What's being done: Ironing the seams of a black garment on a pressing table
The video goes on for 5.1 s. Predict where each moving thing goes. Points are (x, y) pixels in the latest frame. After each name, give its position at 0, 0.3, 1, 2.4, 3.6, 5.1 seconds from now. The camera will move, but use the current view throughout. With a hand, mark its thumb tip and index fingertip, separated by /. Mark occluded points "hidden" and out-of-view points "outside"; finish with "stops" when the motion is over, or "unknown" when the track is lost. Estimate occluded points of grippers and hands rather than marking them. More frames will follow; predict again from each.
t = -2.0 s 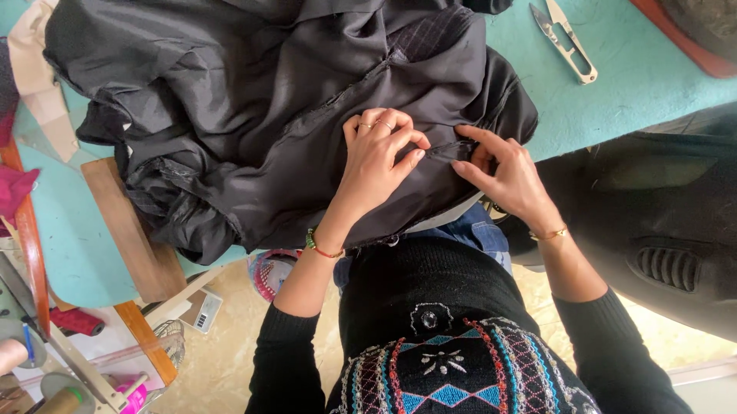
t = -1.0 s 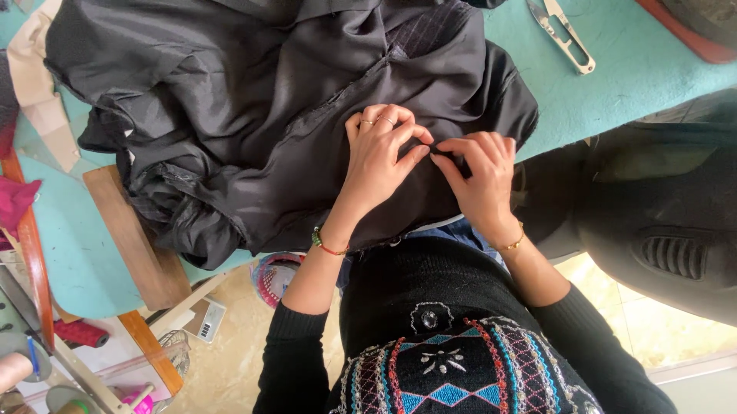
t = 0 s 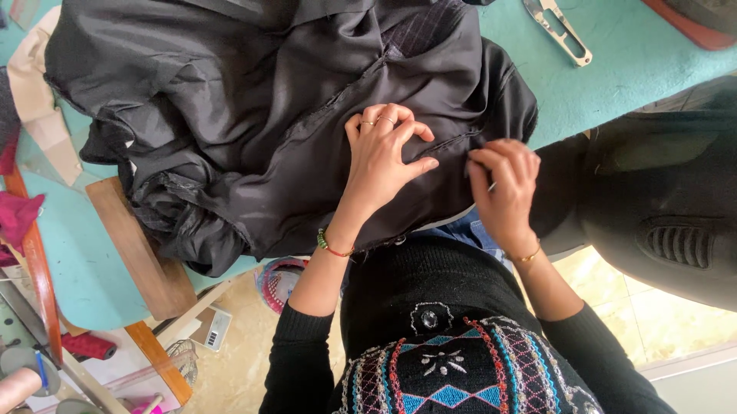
steam iron with red-tipped handle: (711, 12) (711, 12) (711, 12) (711, 12) outside (482, 192)
left hand: (435, 165)/(425, 142) (434, 168)/(422, 121) (303, 160)/(290, 115) (458, 210)/(436, 165) (443, 185)/(410, 158) (447, 195)/(412, 160)
right hand: (471, 160)/(475, 153) (452, 185)/(455, 178) (466, 64)/(490, 81) (436, 189)/(424, 120) outside (536, 181)/(555, 137)

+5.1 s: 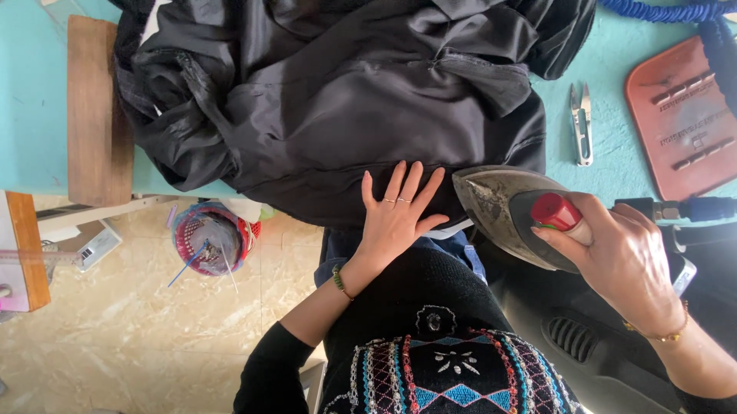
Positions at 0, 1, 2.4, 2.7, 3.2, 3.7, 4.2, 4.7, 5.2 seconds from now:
black lined jacket: (346, 94) (354, 102) (352, 94) (349, 95) (354, 96) (369, 83) (367, 77) (364, 70) (355, 70)
steam iron with red-tipped handle: (544, 219) (467, 199) (382, 197) (436, 195) (686, 177) (688, 166) (692, 152) stops
left hand: (450, 215)/(441, 171) (224, 161)/(222, 174) (227, 154)/(223, 165) (227, 154)/(223, 166) (228, 156)/(223, 166) (237, 164)/(221, 160) (223, 162)/(212, 156) (220, 156)/(210, 148) (224, 146)/(212, 139)
right hand: (539, 236)/(569, 208) (459, 210)/(492, 189) (358, 221)/(397, 188) (418, 213)/(447, 179) outside unknown

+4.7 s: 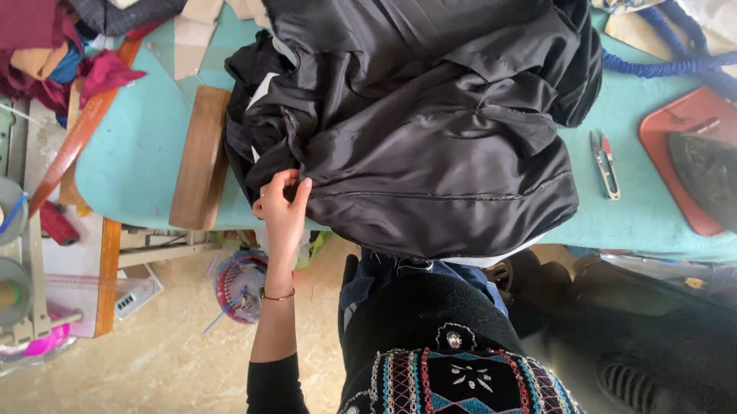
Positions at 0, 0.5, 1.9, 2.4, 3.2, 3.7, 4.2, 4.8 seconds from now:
black lined jacket: (415, 121) (407, 121) (434, 120) (425, 119) (424, 125) (428, 122) (428, 115) (425, 126)
left hand: (306, 180)/(297, 175) (311, 171)/(301, 167) (423, 150)/(407, 96) (435, 229)/(412, 174) (424, 207)/(396, 171) (488, 224)/(460, 170) (480, 227)/(455, 176) (450, 215)/(422, 173)
right hand: (595, 222)/(589, 216) (489, 277)/(497, 265) (574, 148)/(585, 150) (395, 123)/(385, 100) (535, 175)/(539, 193) (578, 128)/(588, 144) (410, 149)/(396, 134) (487, 176)/(481, 148)

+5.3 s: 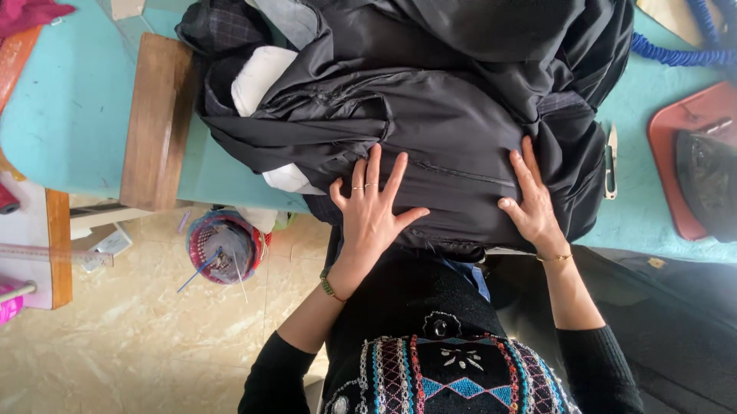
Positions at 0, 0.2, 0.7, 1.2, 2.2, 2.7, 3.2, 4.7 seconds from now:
black lined jacket: (420, 113) (422, 115) (420, 115) (421, 122) (431, 127) (436, 130) (436, 130) (388, 121)
steam iron with red-tipped handle: (709, 184) (709, 184) (709, 184) (709, 184) (709, 184) (703, 193) (698, 199) (468, 225)
left hand: (431, 211)/(403, 157) (432, 215)/(411, 159) (428, 218)/(404, 166) (424, 216)/(397, 165) (437, 220)/(410, 168) (442, 221)/(418, 172) (439, 216)/(416, 171) (311, 131)/(316, 132)
right hand: (497, 204)/(513, 153) (498, 202)/(514, 153) (464, 174)/(459, 151) (415, 144)/(398, 121) (427, 144)/(418, 118) unknown

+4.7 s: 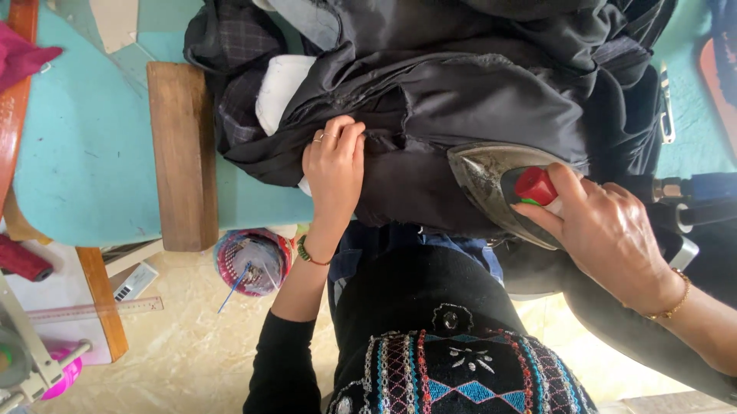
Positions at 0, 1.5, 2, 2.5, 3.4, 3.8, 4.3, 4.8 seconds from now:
black lined jacket: (438, 103) (444, 91) (472, 85) (484, 88) (486, 67) (470, 74) (474, 68) (474, 78)
steam iron with red-tipped handle: (539, 198) (626, 227) (698, 170) outside outside outside stops
left hand: (356, 131)/(361, 131) (372, 155)/(368, 152) (405, 166)/(389, 169) (400, 186)/(386, 185) (488, 134)/(478, 133) (419, 133)/(420, 115) (464, 141)/(469, 124) (456, 143)/(457, 118)
right hand: (519, 209)/(560, 188) (637, 198)/(648, 192) unknown

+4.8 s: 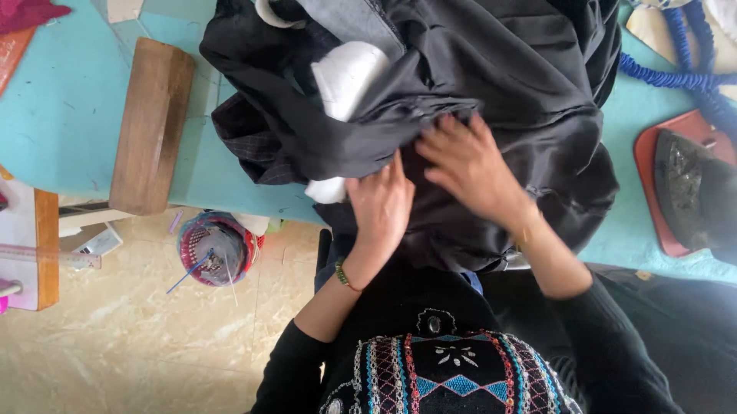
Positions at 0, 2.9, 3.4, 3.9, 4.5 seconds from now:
black lined jacket: (426, 121) (417, 130) (417, 130) (417, 130) (406, 129)
steam iron with red-tipped handle: (698, 195) hidden (506, 234) (487, 217) (458, 202)
left hand: (391, 172)/(395, 151) (438, 213)/(416, 165) (427, 209)/(406, 165) (424, 202)/(400, 160) (371, 168)/(369, 154)

